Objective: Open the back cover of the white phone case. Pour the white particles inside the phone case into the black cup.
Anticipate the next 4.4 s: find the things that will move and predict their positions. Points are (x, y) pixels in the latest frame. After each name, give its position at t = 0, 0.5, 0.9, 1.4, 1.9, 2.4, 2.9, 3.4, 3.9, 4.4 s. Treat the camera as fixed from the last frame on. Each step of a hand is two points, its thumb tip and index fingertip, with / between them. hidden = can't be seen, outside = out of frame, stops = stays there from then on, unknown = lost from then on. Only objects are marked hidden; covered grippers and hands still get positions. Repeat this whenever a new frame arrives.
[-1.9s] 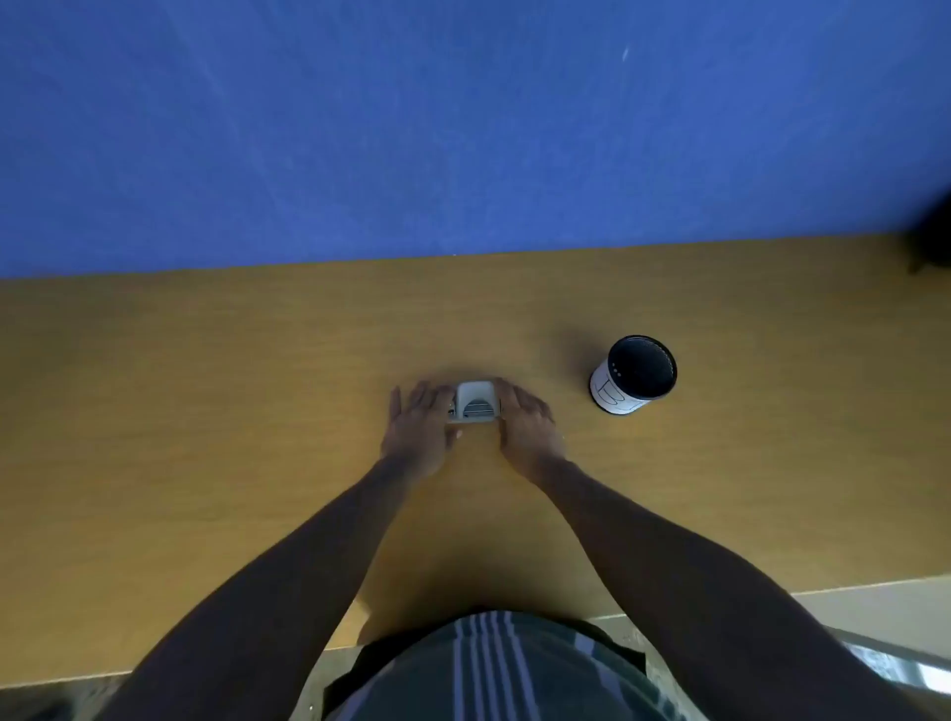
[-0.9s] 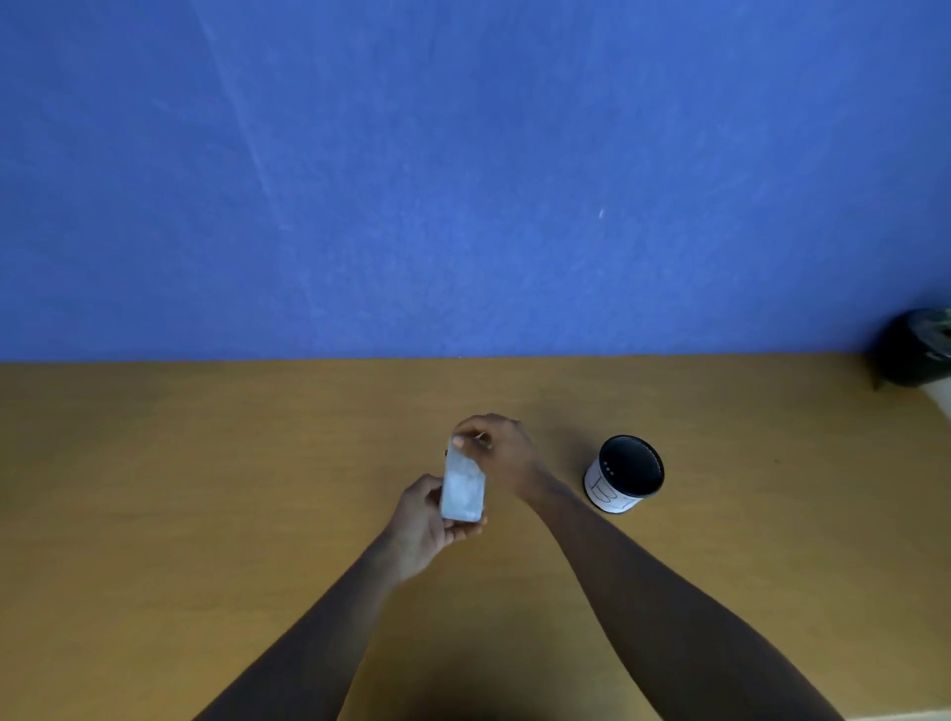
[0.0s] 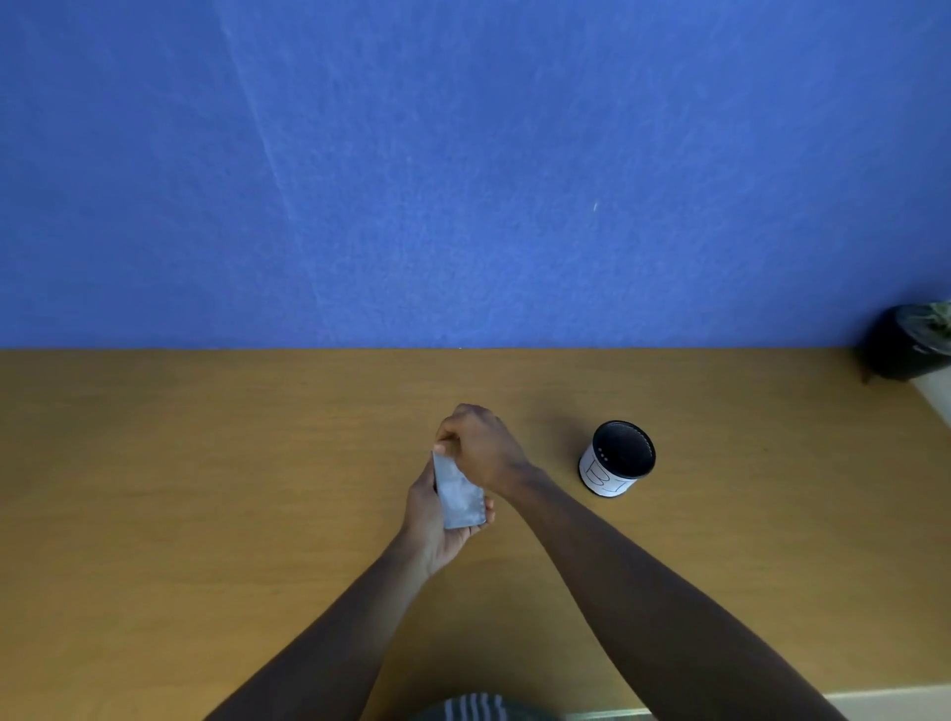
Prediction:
white case (hole punch body): (459, 489) (461, 490) (459, 491) (455, 482) (439, 471) (430, 469) (427, 474) (432, 474) (430, 471) (400, 445)
translucent plastic back cover: (461, 489) (456, 490) (453, 489) (447, 471) (469, 429) (509, 436) (515, 464) (522, 468) stops
black cup with white label: (617, 458) (617, 458) (617, 458) (617, 458) (617, 458) (617, 458) (617, 458) (617, 458) (598, 439) (479, 468)
pile of white paper particles: hidden hidden hidden hidden (440, 469) (431, 468) (429, 473) (434, 473) (433, 470) (405, 443)
left hand: (445, 452)/(482, 471) (449, 450)/(485, 467) (449, 455)/(481, 468) (441, 447)/(476, 457) (418, 445)/(458, 456) (410, 443)/(451, 453) (409, 447)/(448, 454) (418, 448)/(449, 452) (417, 450)/(447, 450) (373, 428)/(410, 423)
right hand: (440, 438)/(441, 441) (446, 438)/(445, 440) (449, 439)/(443, 440) (444, 437)/(445, 435) (518, 465)/(519, 461) (517, 490)/(518, 488) (512, 530)/(513, 522) (581, 492)/(648, 472) (566, 454)/(615, 425) (458, 504)/(494, 448)

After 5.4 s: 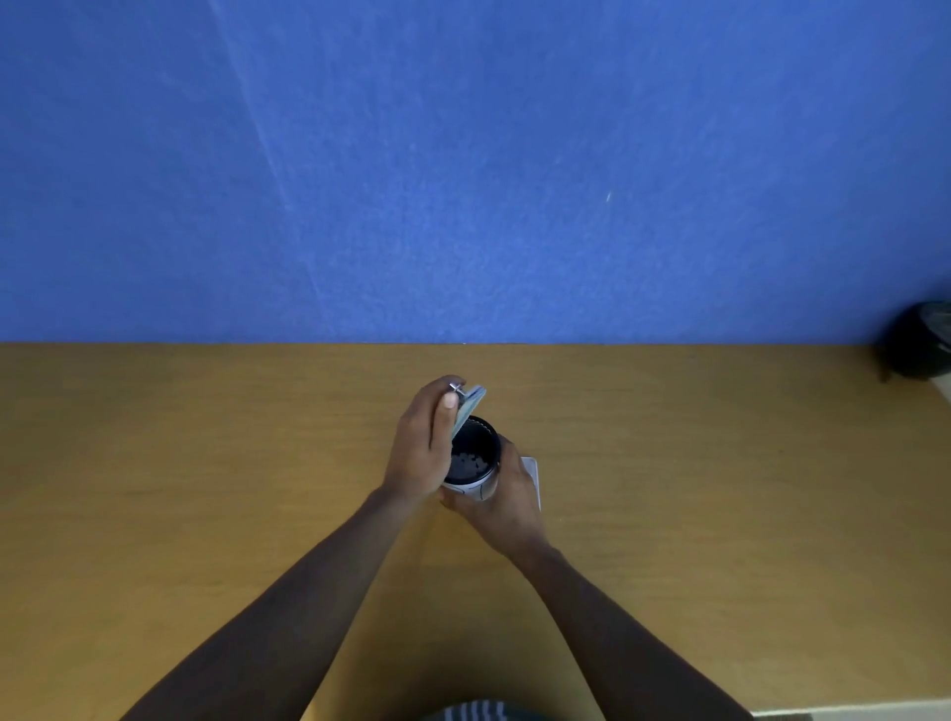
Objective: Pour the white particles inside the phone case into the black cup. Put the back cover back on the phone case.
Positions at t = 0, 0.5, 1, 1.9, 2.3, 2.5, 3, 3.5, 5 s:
white case (hole punch body): (465, 409) (491, 423) (499, 435) (444, 421) (438, 443) (440, 443) (436, 458) (432, 469) (445, 466)
translucent plastic back cover: (530, 480) (530, 480) (530, 480) (530, 480) (530, 480) (530, 480) (530, 480) (522, 473) (441, 469)
black cup with white label: (471, 458) (477, 463) (482, 469) (565, 449) (593, 446) stops
pile of white paper particles: (468, 462) hidden hidden (561, 455) (587, 451) stops
left hand: (447, 393)/(462, 383) (495, 417)/(493, 395) (503, 431)/(502, 406) (429, 396)/(460, 405) (426, 416)/(456, 423) (427, 417)/(457, 424) (424, 433)/(453, 437) (415, 444)/(445, 452) (424, 444)/(470, 455)
right hand: (437, 490)/(482, 431) (441, 485)/(485, 435) (450, 487)/(490, 441) (536, 466)/(584, 436) (563, 461)/(612, 434) (561, 460)/(611, 436) (526, 505)/(555, 504) (520, 510)/(532, 501) (444, 504)/(447, 450)

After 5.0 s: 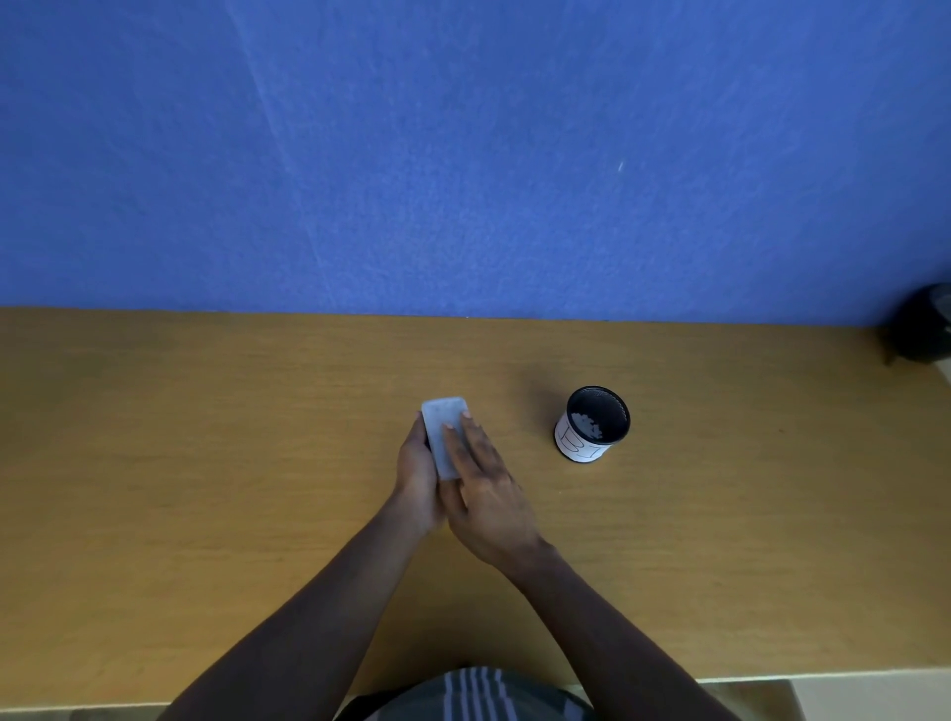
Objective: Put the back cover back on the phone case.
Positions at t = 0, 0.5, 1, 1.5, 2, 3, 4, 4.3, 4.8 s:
white case (hole punch body): (447, 437) (451, 437) (458, 436) (457, 441) (473, 463) (482, 438) (477, 439) (475, 443) (470, 460)
translucent plastic back cover: (447, 436) (453, 437) (461, 434) (459, 438) (474, 465) (484, 436) (479, 439) (476, 442) (472, 459)
left hand: (427, 415)/(472, 427) (420, 404)/(485, 424) (439, 404)/(486, 438) (437, 410)/(479, 435) (466, 405)/(503, 436) (448, 421)/(451, 432) (440, 430)/(443, 429) (436, 436)/(438, 438) (459, 436)/(454, 437)
right hand: (446, 474)/(450, 421) (449, 480)/(463, 424) (469, 484)/(449, 441) (458, 475)/(455, 436) (478, 411)/(474, 430) (515, 427)/(508, 420) (509, 435)/(504, 432) (506, 437)/(505, 431) (488, 439)/(494, 441)

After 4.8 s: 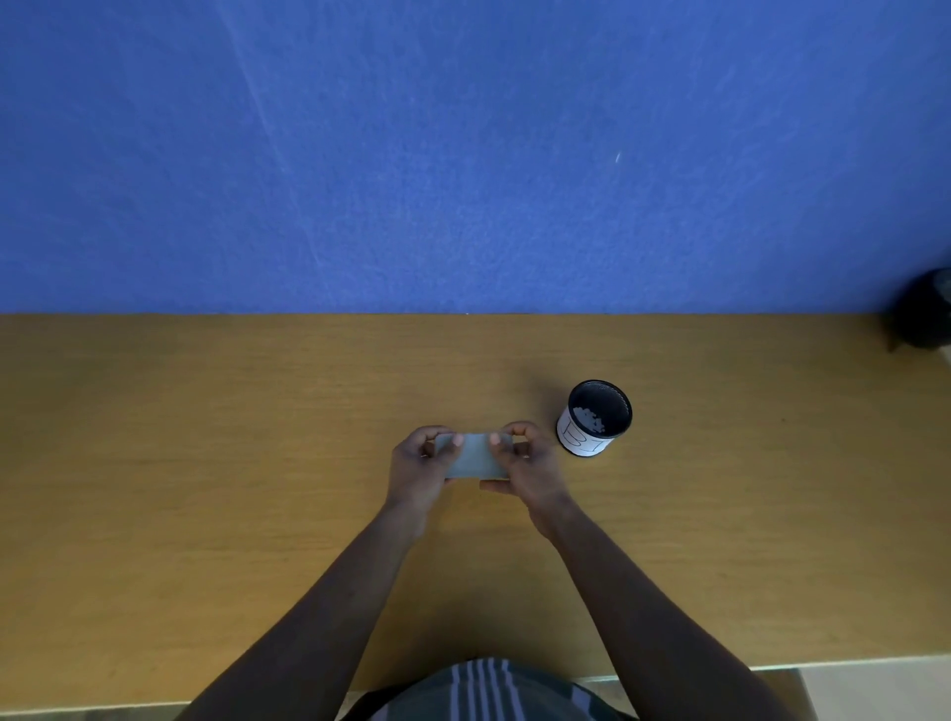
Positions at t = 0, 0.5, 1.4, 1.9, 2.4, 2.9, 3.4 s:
white case (hole punch body): (473, 456) (475, 459) (478, 447) (476, 455) (472, 456) (471, 420) (470, 426)
left hand: (461, 433)/(456, 434) (469, 441)/(461, 445) (445, 457)/(441, 431) (440, 472)/(437, 439) (441, 453)/(445, 441) (446, 434)/(442, 418) (439, 442)/(441, 429)
right hand: (490, 435)/(496, 437) (479, 441)/(485, 444) (493, 475)/(503, 431) (492, 474)/(495, 439) (496, 441)/(495, 448) (495, 442)/(499, 413) (501, 444)/(490, 408)

